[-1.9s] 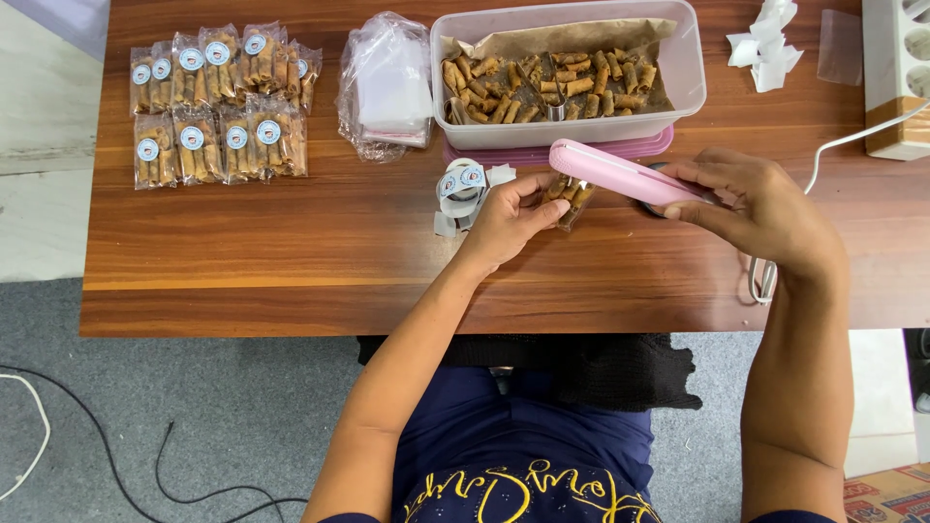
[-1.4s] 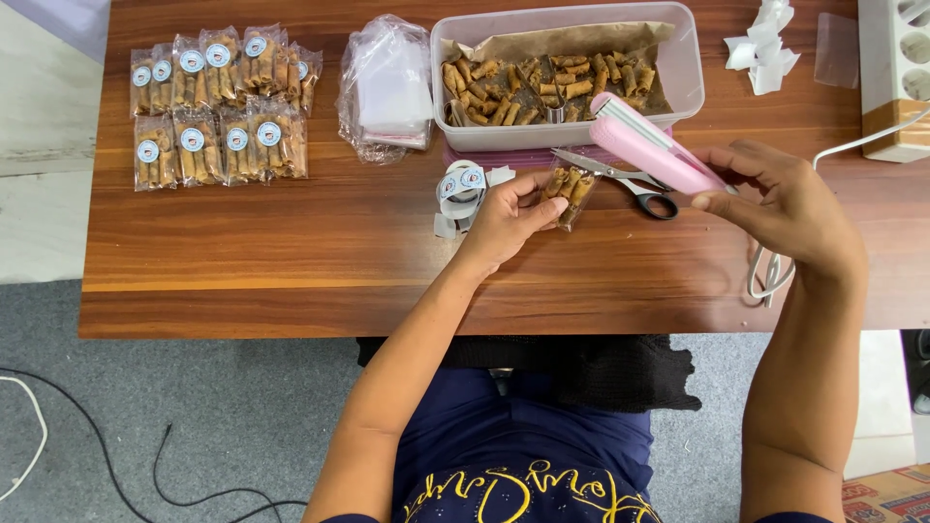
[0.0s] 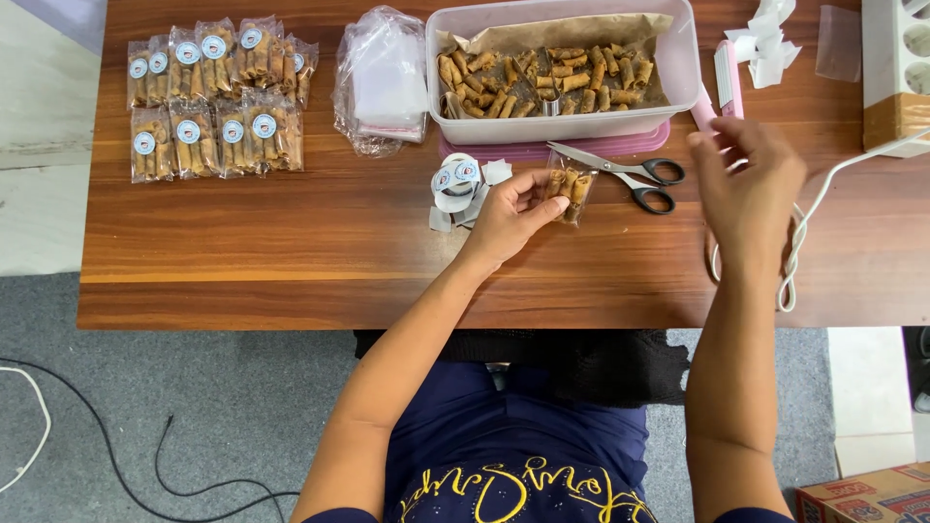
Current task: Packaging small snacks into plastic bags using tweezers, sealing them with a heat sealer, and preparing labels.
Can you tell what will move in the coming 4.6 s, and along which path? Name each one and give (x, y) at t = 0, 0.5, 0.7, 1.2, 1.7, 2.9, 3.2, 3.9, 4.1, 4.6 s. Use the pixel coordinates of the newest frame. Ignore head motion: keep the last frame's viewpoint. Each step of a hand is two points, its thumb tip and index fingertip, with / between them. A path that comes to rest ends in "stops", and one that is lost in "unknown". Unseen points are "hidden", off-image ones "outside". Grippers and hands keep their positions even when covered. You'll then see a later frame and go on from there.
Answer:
small clear bag of snacks: (568, 190) (565, 187) (565, 191) (549, 204) (550, 203) (541, 203) stops
black-handled scissors: (625, 173) (625, 173) (625, 173) (625, 173) (625, 173) (600, 179) (600, 185) (501, 199) (454, 183) (457, 152)
left hand: (565, 203)/(566, 176) (564, 198)/(561, 172) (555, 190)/(554, 165) (534, 192)/(523, 148) (536, 193)/(527, 143) (446, 187)/(443, 156) (435, 176)/(444, 157) (410, 138)/(448, 119) (430, 138)/(446, 106) (430, 126)/(449, 115)
right hand: (699, 138)/(710, 124) (579, 172)/(579, 167) (583, 172)/(579, 169) (569, 179)/(563, 175) (573, 177)/(566, 173) (665, 205)/(662, 173) (657, 210)/(662, 203) (564, 239)/(560, 217) (540, 217)/(539, 195) (536, 209)/(539, 187)

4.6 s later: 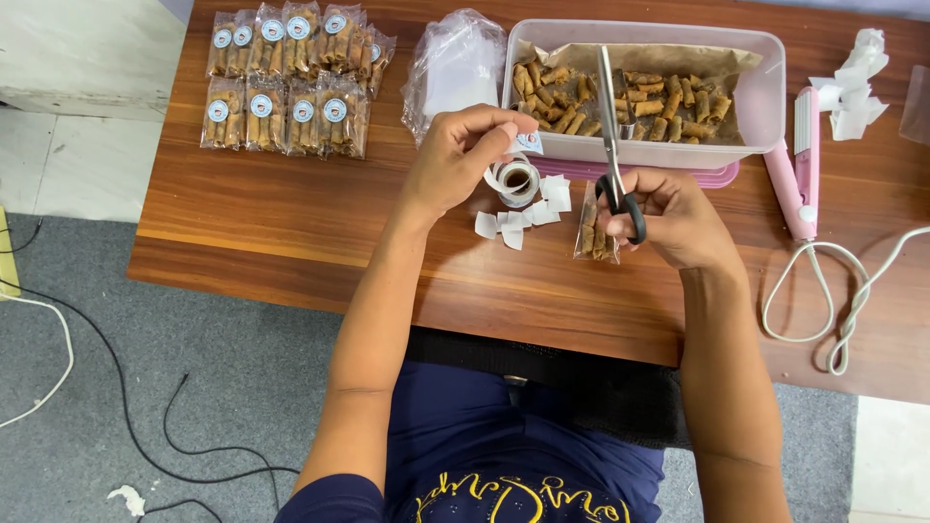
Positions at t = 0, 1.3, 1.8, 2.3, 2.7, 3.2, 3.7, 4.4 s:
black-handled scissors: (613, 166) (601, 208) (592, 209) (589, 207) stops
roll of blue sticker labels: (514, 180) (516, 194) stops
left hand: (511, 131)/(532, 123) (537, 184)/(549, 141) (537, 186)/(549, 141) stops
right hand: (598, 228)/(603, 207) (613, 254)/(625, 244) (603, 255)/(617, 247) (603, 254)/(617, 247) (602, 254)/(617, 248) (605, 254)/(617, 246) (600, 254)/(613, 245) (597, 264)/(611, 250)

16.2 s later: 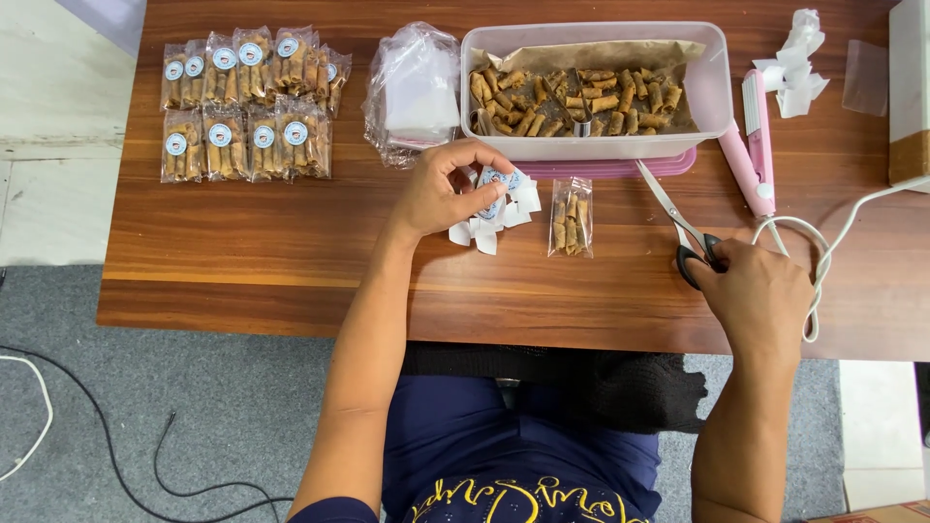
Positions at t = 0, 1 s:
black-handled scissors: (683, 227) (648, 210)
single blue sticker label: (514, 179) (500, 160)
left hand: (504, 184)/(509, 175) (486, 163)/(498, 158)
right hand: (696, 263)/(715, 287) (682, 247)/(692, 254)

